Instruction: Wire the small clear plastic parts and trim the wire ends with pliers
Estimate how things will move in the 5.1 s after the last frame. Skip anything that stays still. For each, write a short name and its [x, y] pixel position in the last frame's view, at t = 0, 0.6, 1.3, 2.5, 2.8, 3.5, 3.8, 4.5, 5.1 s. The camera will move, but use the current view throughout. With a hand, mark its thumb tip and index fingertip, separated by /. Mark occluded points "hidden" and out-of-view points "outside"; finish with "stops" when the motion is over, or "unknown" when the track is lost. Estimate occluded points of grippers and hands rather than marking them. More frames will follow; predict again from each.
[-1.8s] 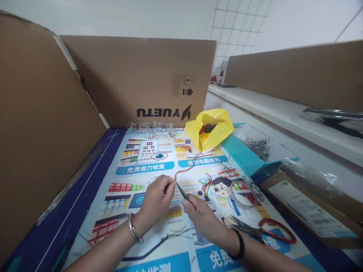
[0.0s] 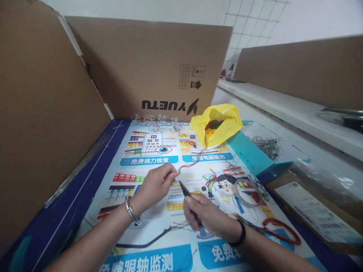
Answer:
dark needle-nose pliers: [187, 193] [192, 189] [186, 194] [189, 198] [190, 193] [188, 184] [183, 177] [184, 165] [184, 167]
wired cluster of small clear plastic parts: [174, 180] [172, 188] [172, 193] [176, 194] [174, 189] [173, 186] [164, 180] stops
left hand: [175, 173]/[174, 179] [177, 176]/[173, 181] [181, 181]/[176, 186] [183, 187]/[180, 190] [179, 180]/[178, 184] [175, 178]/[174, 182] [167, 169]/[171, 168] [153, 172]/[156, 164] [157, 173]/[159, 172]
right hand: [186, 197]/[188, 214] [195, 190]/[200, 191] [196, 191]/[193, 188] [187, 201]/[195, 205] [192, 199]/[196, 198] [188, 189]/[193, 187] [183, 182]/[187, 182] [183, 168]/[185, 175] [183, 170]/[183, 176]

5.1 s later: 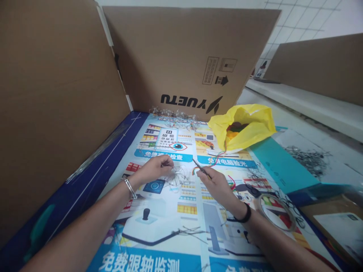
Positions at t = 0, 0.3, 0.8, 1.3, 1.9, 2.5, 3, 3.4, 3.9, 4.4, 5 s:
dark needle-nose pliers: [200, 168] [199, 169] [199, 171] [196, 172] [194, 175] [192, 175] [193, 175] stops
left hand: [171, 169]/[172, 169] [172, 169]/[173, 170] [175, 170]/[174, 171] [176, 171]/[177, 173] [177, 172]/[179, 175] [177, 172]/[179, 175] [176, 174]/[179, 173] [177, 174]/[178, 171] [179, 175]/[179, 177] stops
right hand: [199, 171]/[198, 177] [197, 173]/[197, 178] [197, 174]/[198, 179] [195, 176]/[197, 177] stops

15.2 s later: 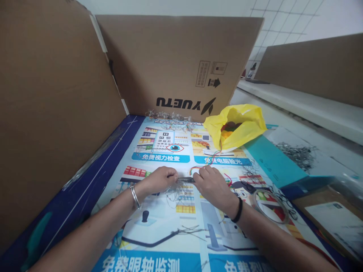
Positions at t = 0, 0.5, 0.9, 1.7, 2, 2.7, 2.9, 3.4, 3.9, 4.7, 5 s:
right hand: [198, 179]/[197, 180] [192, 183]/[196, 180] [200, 177]/[197, 176] [193, 182]/[197, 181] [194, 181]/[198, 181] [191, 184]/[195, 184] [191, 184]/[195, 184] [191, 185]/[195, 184] [198, 179]/[198, 180] [199, 181]/[199, 184] [193, 184]/[197, 184]

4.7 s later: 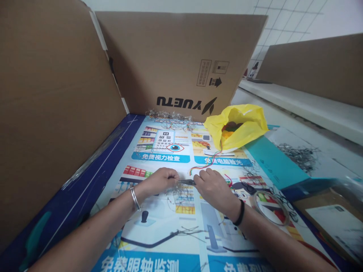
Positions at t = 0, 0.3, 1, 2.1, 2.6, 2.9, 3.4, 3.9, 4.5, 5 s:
dark needle-nose pliers: [190, 182] [191, 181] [190, 181] [192, 180] [193, 180] [193, 180] [199, 172] [198, 172] stops
wired cluster of small clear plastic parts: [176, 192] [176, 191] [177, 191] [178, 191] [179, 189] [177, 189] [181, 181] [183, 181] stops
left hand: [177, 181]/[175, 186] [177, 180]/[177, 184] [177, 182]/[177, 184] [179, 181]/[177, 183] [180, 181]/[178, 182] [179, 182]/[177, 182] [176, 174]/[175, 176] [178, 174]/[176, 177] [182, 177]/[180, 180] [179, 175]/[179, 178]
right hand: [199, 181]/[199, 184] [193, 185]/[197, 185] [193, 184]/[197, 184] [193, 184]/[197, 186] [192, 184]/[198, 188] [194, 184]/[198, 186] [197, 176]/[202, 183] [195, 179]/[195, 182] [193, 178]/[195, 182] [196, 180]/[196, 184]

